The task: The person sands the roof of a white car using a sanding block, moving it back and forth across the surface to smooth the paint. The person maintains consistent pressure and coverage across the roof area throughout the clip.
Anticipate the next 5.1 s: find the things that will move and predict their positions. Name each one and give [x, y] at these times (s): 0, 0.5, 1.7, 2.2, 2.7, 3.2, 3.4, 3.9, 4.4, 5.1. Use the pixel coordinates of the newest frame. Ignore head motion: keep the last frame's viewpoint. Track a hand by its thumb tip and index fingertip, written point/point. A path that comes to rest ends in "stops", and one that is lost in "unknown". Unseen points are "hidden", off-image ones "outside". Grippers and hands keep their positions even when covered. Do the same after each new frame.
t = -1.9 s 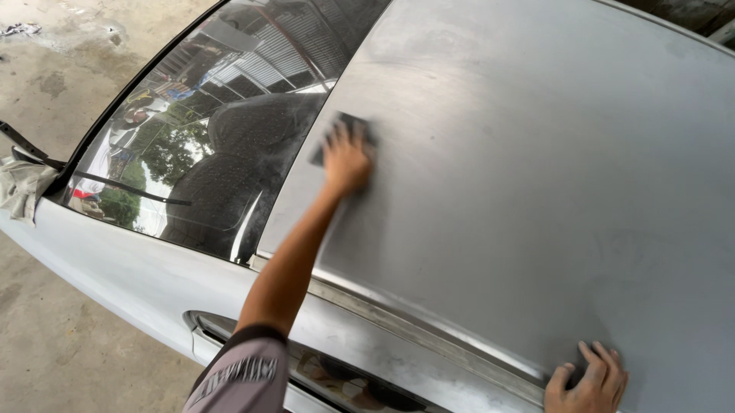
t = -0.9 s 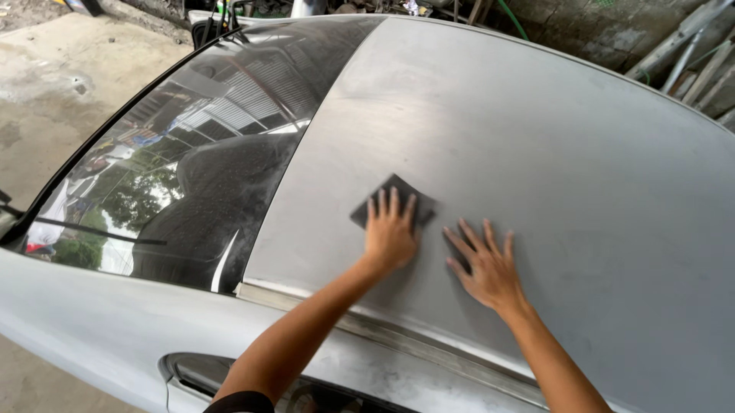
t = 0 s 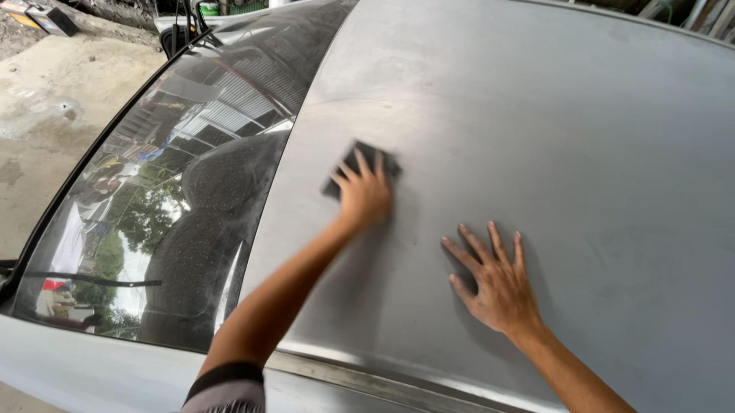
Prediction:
dark gray sandpaper sheet: [361, 173] [309, 131] [283, 187] [303, 241] [320, 279] [251, 327] [254, 328] [285, 336] [304, 279] [339, 255]
left hand: [373, 170]/[361, 143] [354, 134]/[336, 113] [325, 192]/[305, 170] [338, 243]/[315, 211] [331, 272]/[307, 242] [271, 325]/[247, 304] [285, 333]/[257, 310] [326, 342]/[305, 307] [345, 280]/[325, 250] [376, 268]/[360, 237]
right hand: [452, 279]/[445, 238] [452, 282]/[444, 242] [441, 253]/[436, 219] [437, 239]/[432, 209] [443, 288]/[445, 260] [441, 290]/[441, 270] [440, 292]/[439, 271] [440, 299]/[441, 275] [451, 302]/[450, 279] [465, 311]/[457, 287]

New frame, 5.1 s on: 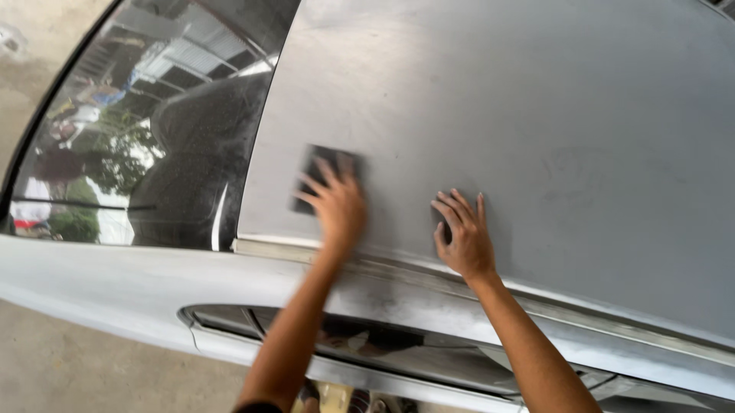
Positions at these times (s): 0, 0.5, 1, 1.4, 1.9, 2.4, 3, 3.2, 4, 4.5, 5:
dark gray sandpaper sheet: [328, 180] [275, 156] [311, 179] [314, 206] [324, 210] [286, 175] [325, 180] [317, 173] [342, 186] [293, 134] [300, 110]
left hand: [363, 192]/[348, 163] [325, 162]/[306, 134] [328, 184]/[314, 154] [328, 210]/[312, 182] [347, 215]/[331, 189] [337, 183]/[317, 159] [349, 187]/[334, 157] [338, 179]/[320, 151] [347, 175]/[334, 146] [323, 146]/[307, 118] [337, 126]/[322, 97]

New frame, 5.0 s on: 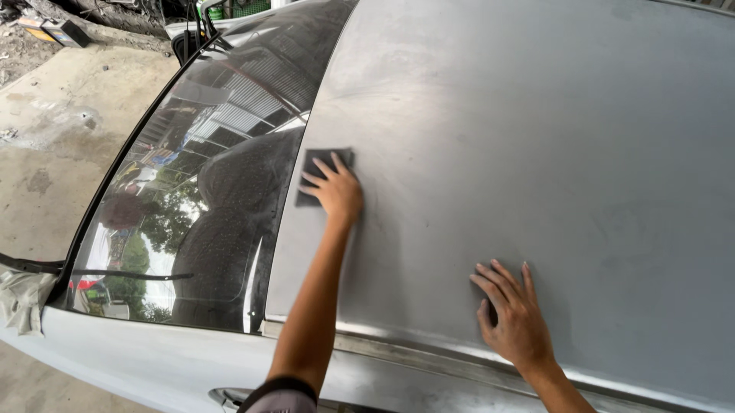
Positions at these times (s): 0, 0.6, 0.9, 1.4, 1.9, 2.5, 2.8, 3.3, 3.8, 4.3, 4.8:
dark gray sandpaper sheet: [325, 177] [348, 172] [360, 192] [313, 164] [315, 154] [362, 134] [387, 142] [435, 232] [429, 254] [537, 186] [445, 177]
left hand: [362, 189]/[346, 163] [375, 176]/[359, 152] [371, 182]/[356, 160] [345, 173]/[331, 153] [351, 160]/[338, 142] [379, 136]/[370, 114] [389, 137]/[385, 114] [457, 250]/[459, 220] [392, 269]/[383, 247] [367, 272]/[354, 242] [356, 283]/[343, 252]
right hand: [485, 302]/[475, 277] [485, 303]/[475, 277] [483, 304]/[474, 278] [485, 306]/[475, 279] [486, 302]/[476, 276] [489, 307]/[478, 280] [489, 307]/[478, 280] [481, 292]/[488, 251] [429, 283]/[427, 253] [469, 195]/[484, 179] [413, 195]/[422, 182]

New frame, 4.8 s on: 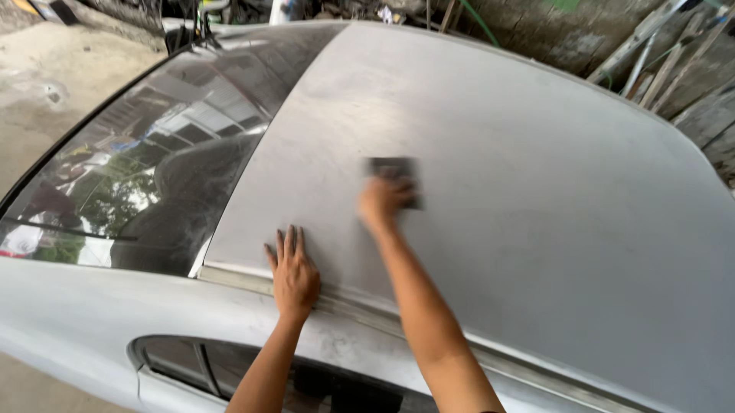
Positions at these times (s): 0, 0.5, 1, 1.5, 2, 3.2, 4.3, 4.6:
dark gray sandpaper sheet: [393, 184] [315, 197] [295, 194] [289, 180] [353, 149] [485, 216] [440, 274] [503, 272]
left hand: [302, 258]/[295, 230] [300, 261]/[294, 232] [300, 259]/[294, 232] [296, 259]/[290, 228] [299, 257]/[292, 226] [301, 244]/[297, 218] [344, 280]/[357, 262] [345, 280]/[353, 262]
right hand: [364, 195]/[374, 186] [326, 191]/[331, 174] [292, 195]/[294, 180] [292, 177]/[293, 165] [345, 153]/[349, 146] [453, 230]/[463, 215] [436, 287]/[446, 263] [480, 273]/[500, 256]

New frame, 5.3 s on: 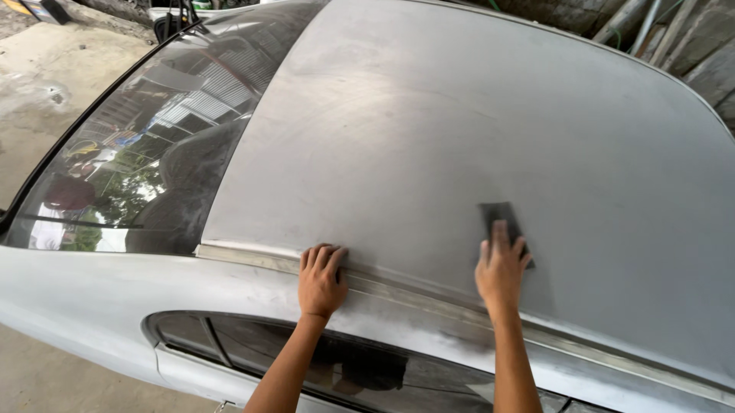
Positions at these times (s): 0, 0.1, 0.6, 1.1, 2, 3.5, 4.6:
dark gray sandpaper sheet: [505, 234] [517, 230] [502, 202] [435, 251] [582, 300] [396, 220] [530, 178]
left hand: [338, 267]/[343, 249] [336, 268]/[342, 250] [333, 259]/[337, 247] [335, 251]/[342, 242] [346, 251]/[352, 239] [351, 253]/[354, 227] [335, 264]/[345, 236]
right hand: [479, 244]/[493, 225] [485, 233]/[502, 216] [475, 208]/[495, 192] [450, 263]/[442, 236] [613, 302]/[615, 300] [398, 235]/[397, 208] [483, 164]/[499, 154]

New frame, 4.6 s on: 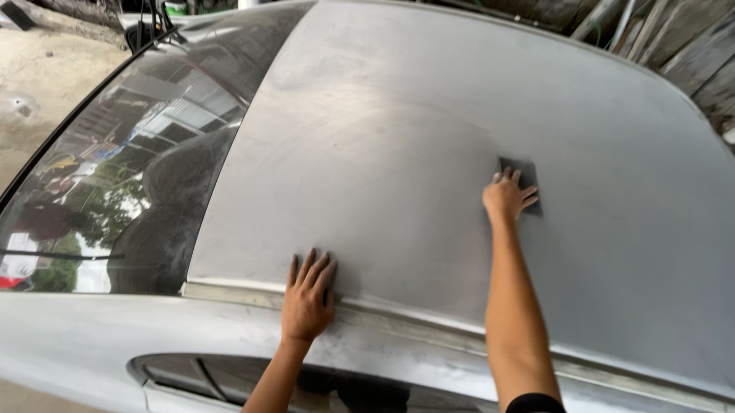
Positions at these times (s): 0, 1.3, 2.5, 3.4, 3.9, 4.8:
dark gray sandpaper sheet: [519, 187] [445, 152] [452, 134] [470, 185] [411, 221] [379, 250]
left hand: [324, 287]/[333, 259] [321, 294]/[331, 263] [324, 293]/[333, 261] [327, 283]/[335, 256] [327, 279]/[334, 254] [328, 260]/[322, 237]
right hand: [471, 174]/[486, 163] [419, 161]/[426, 148] [428, 144]/[434, 140] [434, 197]/[444, 179] [410, 237]/[416, 214] [390, 253]/[394, 228]

